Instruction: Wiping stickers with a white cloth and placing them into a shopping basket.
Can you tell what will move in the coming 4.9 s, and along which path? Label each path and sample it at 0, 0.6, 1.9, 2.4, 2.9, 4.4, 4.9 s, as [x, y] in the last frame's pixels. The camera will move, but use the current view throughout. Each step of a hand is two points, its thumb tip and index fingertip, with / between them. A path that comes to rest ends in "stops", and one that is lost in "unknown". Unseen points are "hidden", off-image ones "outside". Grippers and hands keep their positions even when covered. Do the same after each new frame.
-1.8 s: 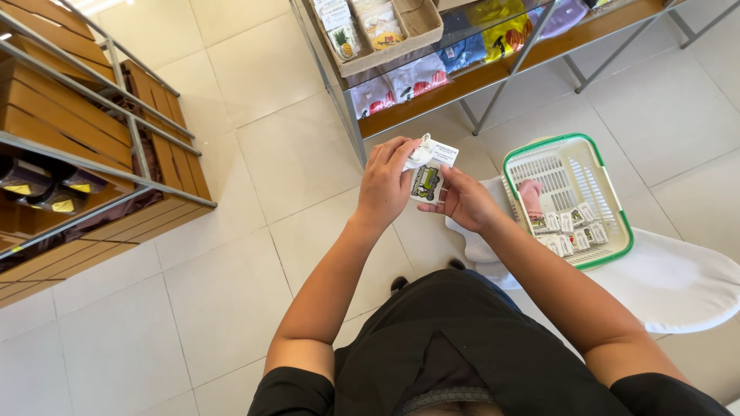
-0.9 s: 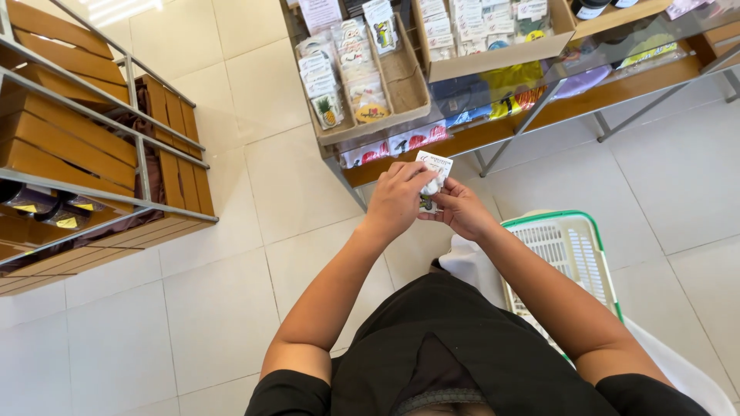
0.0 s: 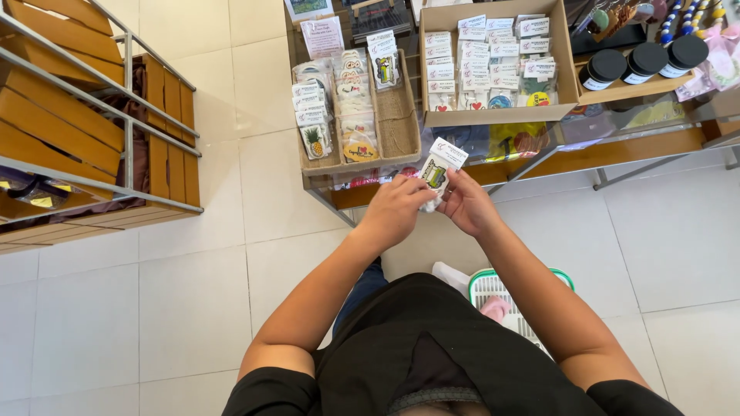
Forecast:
white cloth: [429, 203] [378, 136] [358, 107] [358, 112] [355, 115] [360, 154] [396, 261]
packaged green jeepney sticker: [438, 169] [396, 126] [387, 86] [379, 84] [380, 86] [380, 73] [380, 73]
left hand: [416, 196]/[432, 193] [381, 139]/[391, 113] [367, 94]/[363, 98] [367, 102]/[362, 106] [364, 103]/[360, 107] [374, 141]/[369, 140] [408, 255]/[405, 241]
right hand: [452, 170]/[441, 166] [406, 132]/[405, 132] [396, 95]/[402, 90] [385, 83]/[393, 80] [394, 85]/[395, 84] [382, 153]/[379, 148] [411, 253]/[411, 243]

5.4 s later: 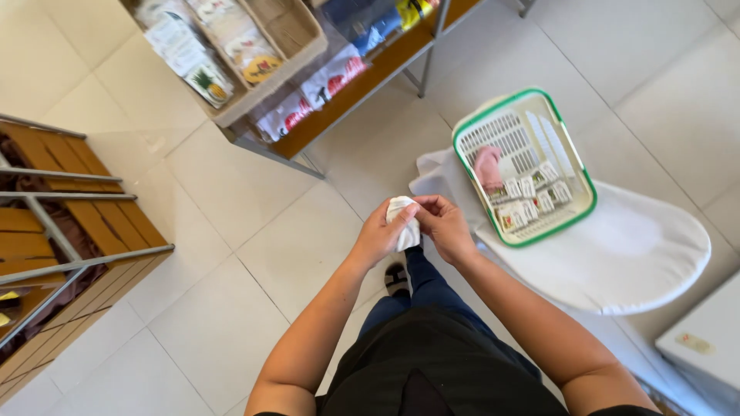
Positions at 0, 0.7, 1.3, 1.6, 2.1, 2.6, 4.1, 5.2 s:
white cloth: [404, 222] [470, 230] [510, 181] [496, 172] [478, 183] [485, 188] [541, 242] [324, 192]
packaged green jeepney sticker: hidden hidden hidden [489, 168] [489, 168] [497, 160] [547, 187] [338, 156]
left hand: [416, 210]/[415, 207] [480, 222]/[475, 221] [518, 174]/[509, 172] [504, 165]/[495, 163] [487, 179]/[479, 175] [495, 182]/[486, 176] [552, 238]/[546, 220] [320, 199]/[329, 175]
right hand: [412, 207]/[414, 201] [494, 216]/[488, 215] [513, 194]/[511, 191] [499, 182]/[503, 178] [488, 161]/[497, 149] [503, 165]/[505, 161] [568, 180]/[556, 171] [355, 151]/[337, 159]

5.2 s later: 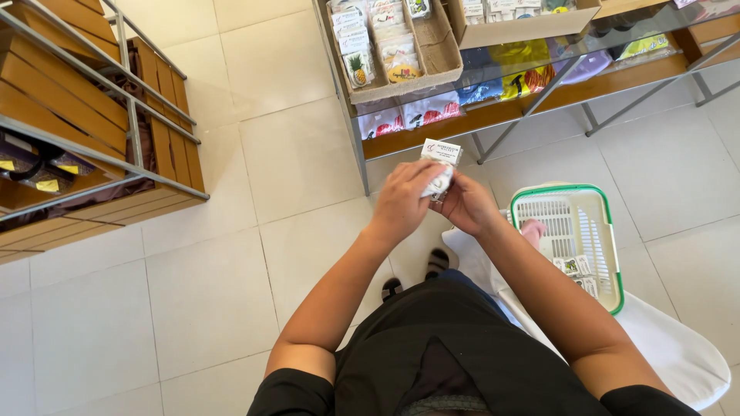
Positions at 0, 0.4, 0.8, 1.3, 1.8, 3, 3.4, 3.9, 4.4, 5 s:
white cloth: [437, 180] [439, 123] [467, 58] [418, 75] [419, 82] [397, 34] [397, 31] [388, 5] [393, 6] outside
packaged green jeepney sticker: [438, 165] [453, 125] [458, 97] [447, 79] [441, 43] [415, 31] [414, 32] [417, 21] [415, 22] [417, 30]
left hand: [431, 185]/[447, 169] [429, 131]/[449, 123] [454, 70]/[475, 55] [417, 71]/[408, 66] [420, 73]/[417, 63] [398, 24]/[392, 20] [396, 22]/[391, 19] [389, 5]/outside [395, 6]/outside outside
right hand: [455, 167]/[438, 167] [468, 118]/[453, 122] [465, 93]/[455, 85] [458, 76]/[454, 65] [446, 42]/[452, 38] [426, 27]/[426, 27] [427, 27]/[427, 26] outside [422, 4]/outside [418, 4]/[423, 7]

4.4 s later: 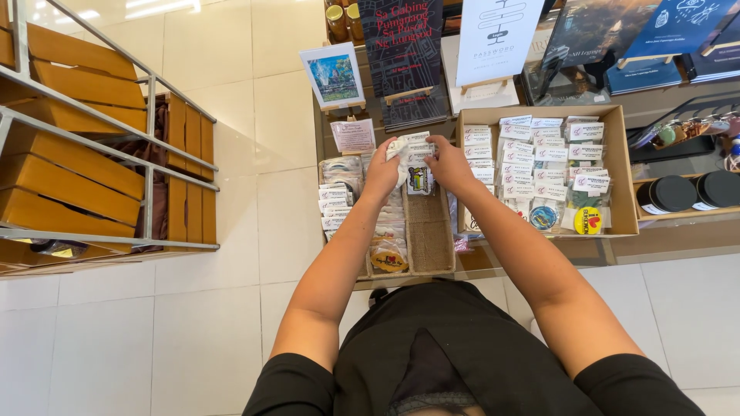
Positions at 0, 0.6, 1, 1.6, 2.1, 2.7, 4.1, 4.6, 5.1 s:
white cloth: [397, 155] [397, 160] [395, 161] [373, 169] [381, 201] [419, 271] outside outside outside
left hand: [398, 157]/[398, 138] [395, 162]/[396, 140] [394, 163]/[395, 141] [369, 169]/[369, 147] [377, 192]/[380, 174] [418, 270]/[416, 276] outside outside outside
right hand: [429, 160]/[429, 141] [427, 150]/[434, 149] [430, 150]/[434, 148] [421, 158]/[422, 141] [405, 211]/[408, 203] [428, 270]/[427, 254] outside outside outside

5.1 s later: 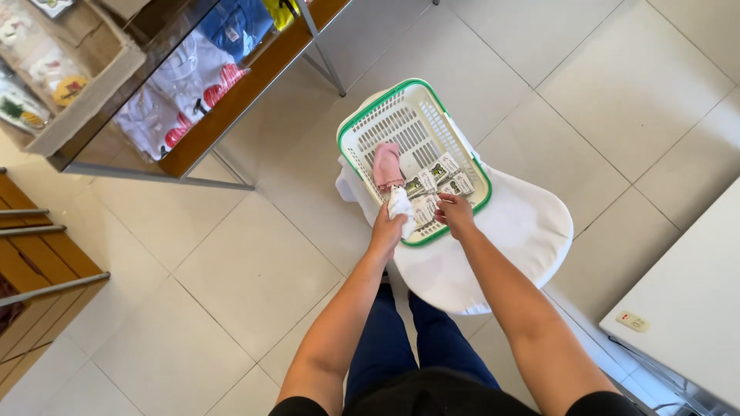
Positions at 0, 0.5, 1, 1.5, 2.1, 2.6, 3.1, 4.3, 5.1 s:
white cloth: [401, 209] [405, 196] [403, 195] [393, 198] [392, 236] [393, 295] [282, 346] [131, 301] [98, 107]
packaged green jeepney sticker: [419, 184] [424, 185] [424, 183] [430, 169] [436, 243] [411, 269] [301, 293] [200, 214] [186, 124]
left hand: [407, 217]/[396, 200] [415, 197]/[409, 196] [413, 196]/[407, 194] [400, 198]/[392, 189] [401, 235]/[385, 215] [391, 309]/[396, 288] [285, 360]/[286, 333] [131, 320]/[129, 291] [105, 143]/[88, 98]
right hand: [438, 202]/[441, 196] [433, 192]/[438, 186] [431, 186]/[437, 186] [446, 163]/[451, 161] [452, 234]/[434, 230] [425, 265]/[410, 259] [318, 271]/[289, 285] [187, 194]/[181, 208] [172, 80]/[142, 111]

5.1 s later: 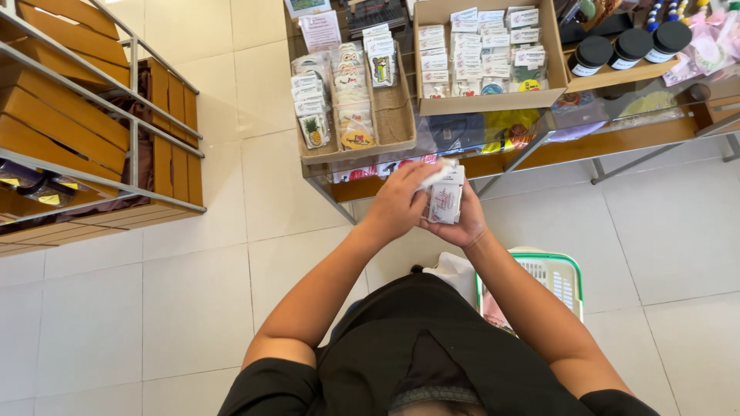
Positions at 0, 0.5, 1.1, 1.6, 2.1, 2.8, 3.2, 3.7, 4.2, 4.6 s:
white cloth: [438, 174] [443, 169] [410, 178] [385, 139] [353, 109] [346, 96] [350, 96] [349, 98] [345, 92] [352, 110]
packaged green jeepney sticker: [446, 195] [474, 159] [433, 130] [400, 96] [389, 87] [379, 82] [375, 85] [372, 75] [359, 65] [359, 65]
left hand: [418, 193]/[440, 168] [435, 178]/[452, 154] [404, 180]/[411, 158] [376, 133]/[387, 118] [352, 108]/[359, 90] [343, 97]/[348, 80] [347, 96]/[351, 79] [345, 98]/[348, 81] [345, 94]/[342, 83] [334, 101]/[335, 99]
right hand: [465, 168]/[429, 172] [495, 141]/[462, 142] [445, 125]/[447, 126] [407, 101]/[415, 97] [398, 92]/[407, 89] [388, 89]/[391, 77] [389, 88]/[387, 73] [386, 82]/[385, 68] [359, 95]/[361, 97] [357, 113]/[358, 111]

